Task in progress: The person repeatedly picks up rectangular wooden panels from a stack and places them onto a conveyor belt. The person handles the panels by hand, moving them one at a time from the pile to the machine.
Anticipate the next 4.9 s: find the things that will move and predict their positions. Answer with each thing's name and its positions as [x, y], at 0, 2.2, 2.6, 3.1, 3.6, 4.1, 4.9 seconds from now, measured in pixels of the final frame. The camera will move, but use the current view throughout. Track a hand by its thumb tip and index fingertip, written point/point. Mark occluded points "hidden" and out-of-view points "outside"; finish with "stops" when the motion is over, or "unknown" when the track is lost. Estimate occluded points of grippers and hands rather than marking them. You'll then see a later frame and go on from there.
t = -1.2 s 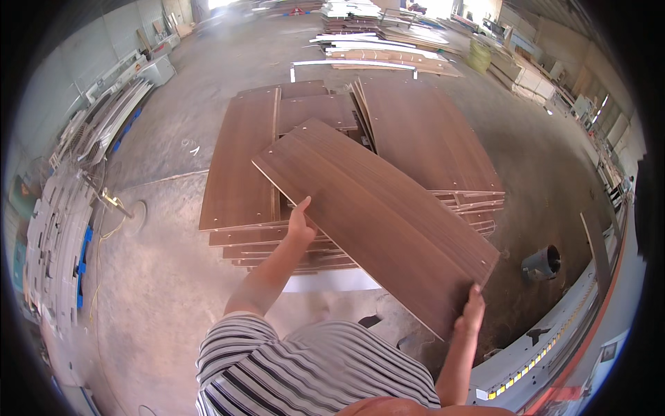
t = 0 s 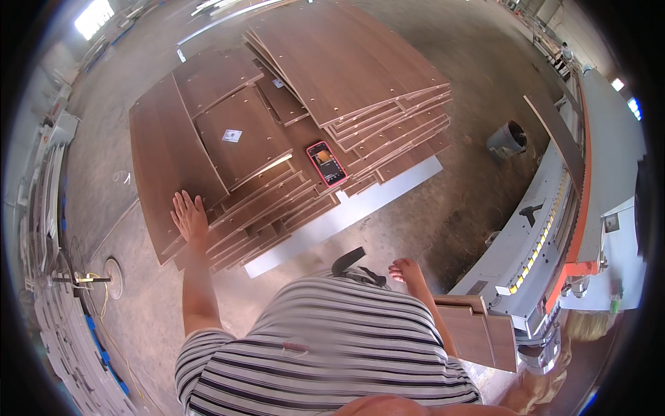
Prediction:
large brown wooden panel: [559, 140] [559, 140] [559, 140] [568, 258] [529, 235] [489, 236] [398, 126]
left hand: [198, 198]/[182, 191] [377, 253]/[376, 246] [416, 232]/[414, 232] [462, 199]/[454, 198] [467, 227]/[467, 219] [412, 240]/[419, 225] [357, 146]/[368, 141]
right hand: [398, 261]/[394, 263] [415, 312]/[412, 311] [442, 311]/[433, 311] [527, 333]/[524, 334] [519, 336]/[521, 339] [510, 317]/[509, 319] [469, 213]/[464, 209]

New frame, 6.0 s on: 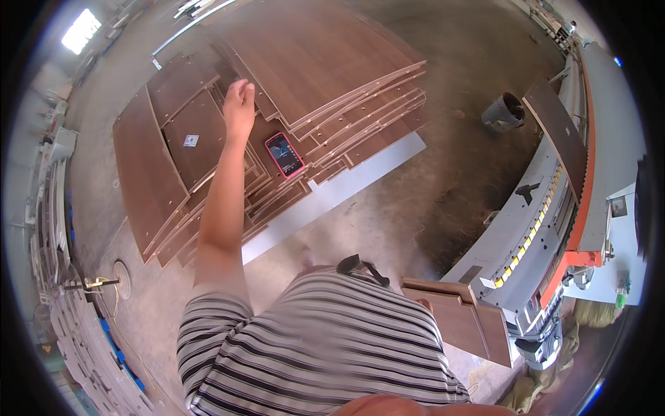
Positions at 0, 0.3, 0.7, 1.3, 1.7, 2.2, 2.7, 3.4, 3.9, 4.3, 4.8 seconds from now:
large brown wooden panel: [317, 57] [317, 57] [313, 46] [305, 48] [317, 34] [317, 34] [317, 34] [317, 34] [317, 34] hidden hidden
wide brown panel with white sticker: [559, 135] [559, 135] [559, 135] [559, 135] [559, 135] [559, 135] [527, 248] [449, 206] [370, 103] [319, 56] [304, 34]
left hand: [252, 87]/[246, 83] [339, 102]/[335, 93] [366, 93]/[368, 77] [366, 85]/[355, 68] [389, 131]/[377, 119] [460, 190]/[460, 194] [443, 234]/[445, 226] [352, 205]/[362, 192] [310, 149]/[315, 147] [260, 65]/[258, 62] [321, 86]/[321, 72]
right hand: [413, 301]/[412, 302] [424, 297]/[421, 299] [431, 295]/[429, 297] [424, 291]/[421, 294] [416, 287]/[413, 290] [454, 316]/[447, 317] [514, 332]/[521, 333] [513, 298]/[507, 298] [456, 185]/[448, 187] [381, 114]/[370, 117] [391, 187]/[387, 190]

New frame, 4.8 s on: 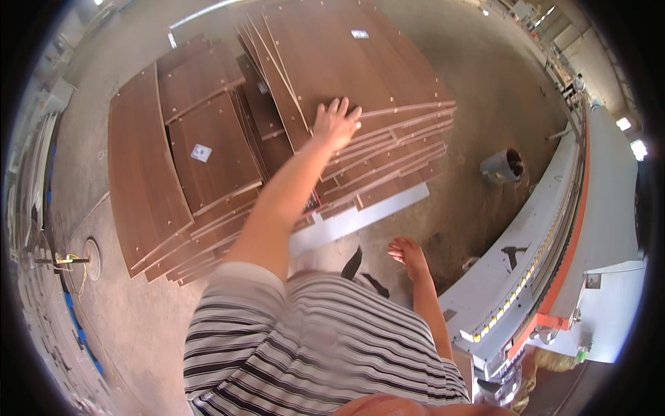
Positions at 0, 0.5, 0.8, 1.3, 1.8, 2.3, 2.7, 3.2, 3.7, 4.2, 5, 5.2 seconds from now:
brown wooden panel: [146, 172] [146, 172] [146, 172] [146, 172] [136, 176] [143, 187] [161, 197] [158, 198] [157, 188] stops
left hand: [357, 125]/[359, 109] [354, 111]/[356, 93] [351, 126]/[348, 112] [187, 229]/[193, 229] [187, 217]/[190, 219] [187, 218]/[192, 223] [207, 230]/[211, 230] [205, 229]/[207, 228] [211, 228]/[219, 229] [441, 362]/[464, 342] outside outside
right hand: [401, 241]/[395, 242] [392, 328]/[390, 330] [388, 316]/[385, 316] [401, 304]/[400, 306] [397, 295]/[395, 295] [402, 308]/[401, 309] [397, 304]/[397, 304] [402, 299]/[401, 301] [398, 307]/[397, 307] [391, 305]/[393, 303] [390, 315]/[391, 315] [393, 303]/[391, 304]

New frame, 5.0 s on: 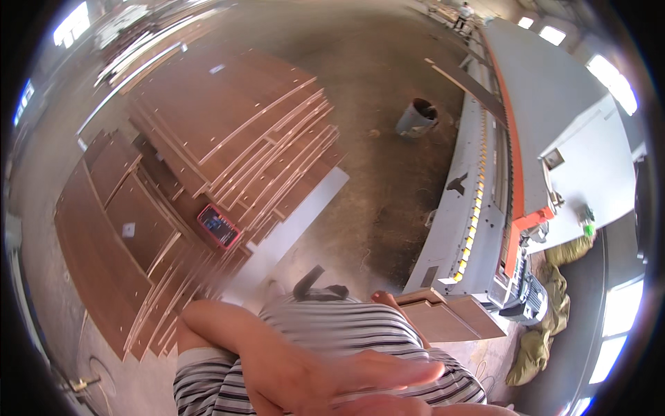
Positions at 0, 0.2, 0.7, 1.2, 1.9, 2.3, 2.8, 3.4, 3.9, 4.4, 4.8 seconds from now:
brown panel with notched corner: [470, 87] [470, 87] [470, 87] [470, 87] [470, 87] [470, 87] [470, 87] [470, 87] [508, 228] [457, 250] [343, 294]
left hand: outside outside/[380, 412] [285, 284]/[286, 278] [269, 301]/[266, 302] [273, 300]/[270, 299] [277, 301]/[274, 300] [285, 286]/[283, 287] [353, 222]/[352, 224] [398, 196]/[400, 191] [362, 254]/[360, 252] [264, 294]/[262, 282]
right hand: [370, 302]/[372, 301] [362, 289]/[361, 291] [367, 295]/[367, 295] [363, 294]/[363, 295] [364, 303]/[364, 304] [365, 303]/[366, 304] [371, 306]/[370, 307] [369, 325]/[369, 325] [402, 346]/[398, 346] [495, 302]/[491, 300] [472, 266]/[465, 265]

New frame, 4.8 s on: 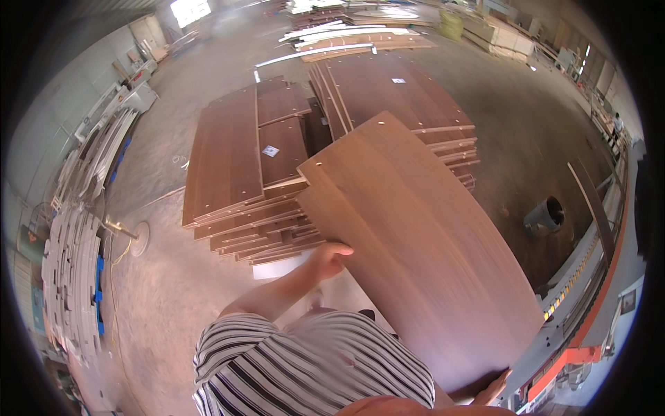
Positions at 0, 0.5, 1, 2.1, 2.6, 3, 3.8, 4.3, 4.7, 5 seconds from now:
brown panel with notched corner: [421, 250] [266, 169] [247, 147] [235, 141] [235, 145] [241, 142] stops
narrow brown wooden panel: [593, 208] [593, 208] [593, 208] [593, 208] [593, 208] [593, 208] [511, 305] [490, 306] [447, 258] [432, 213]
left hand: [346, 260]/[352, 250] [254, 203]/[261, 198] [218, 152]/[215, 150] [255, 196]/[247, 180] [258, 203]/[246, 189] [309, 230]/[305, 212] [486, 272]/[485, 274] [465, 286]/[465, 280] [397, 231]/[406, 224] [382, 187]/[388, 188]
right hand: [509, 373]/[504, 371] [471, 232]/[464, 236] [307, 190]/[305, 188] [382, 308]/[378, 309] [398, 325]/[394, 326] [405, 341]/[401, 341] [406, 398]/[402, 396] outside [494, 387]/[492, 383] [486, 331]/[482, 329]

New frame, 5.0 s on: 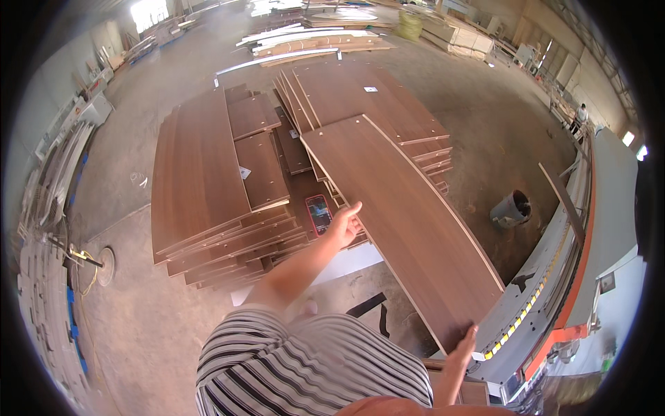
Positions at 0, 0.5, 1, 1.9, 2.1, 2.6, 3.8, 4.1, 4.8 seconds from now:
narrow brown wooden panel: [407, 224] [355, 137] [344, 113] stops
narrow brown wooden panel: [564, 203] [564, 203] [564, 203] [564, 203] [564, 203] [564, 203] [537, 302] [520, 289] [362, 189]
left hand: [361, 208]/[366, 207] [359, 201]/[359, 202] [340, 181]/[339, 163] [332, 302]/[341, 284] [316, 307]/[321, 297] [315, 305]/[318, 297] [487, 276]/[486, 273] [451, 274]/[449, 273] [300, 166]/[308, 166]
right hand: [477, 327]/[471, 325] [404, 228]/[391, 228] [378, 328]/[377, 328] [382, 360]/[385, 358] [386, 345]/[384, 345] [380, 352]/[378, 356] [423, 399]/[419, 397] [486, 408]/[486, 405] [450, 270]/[443, 256]

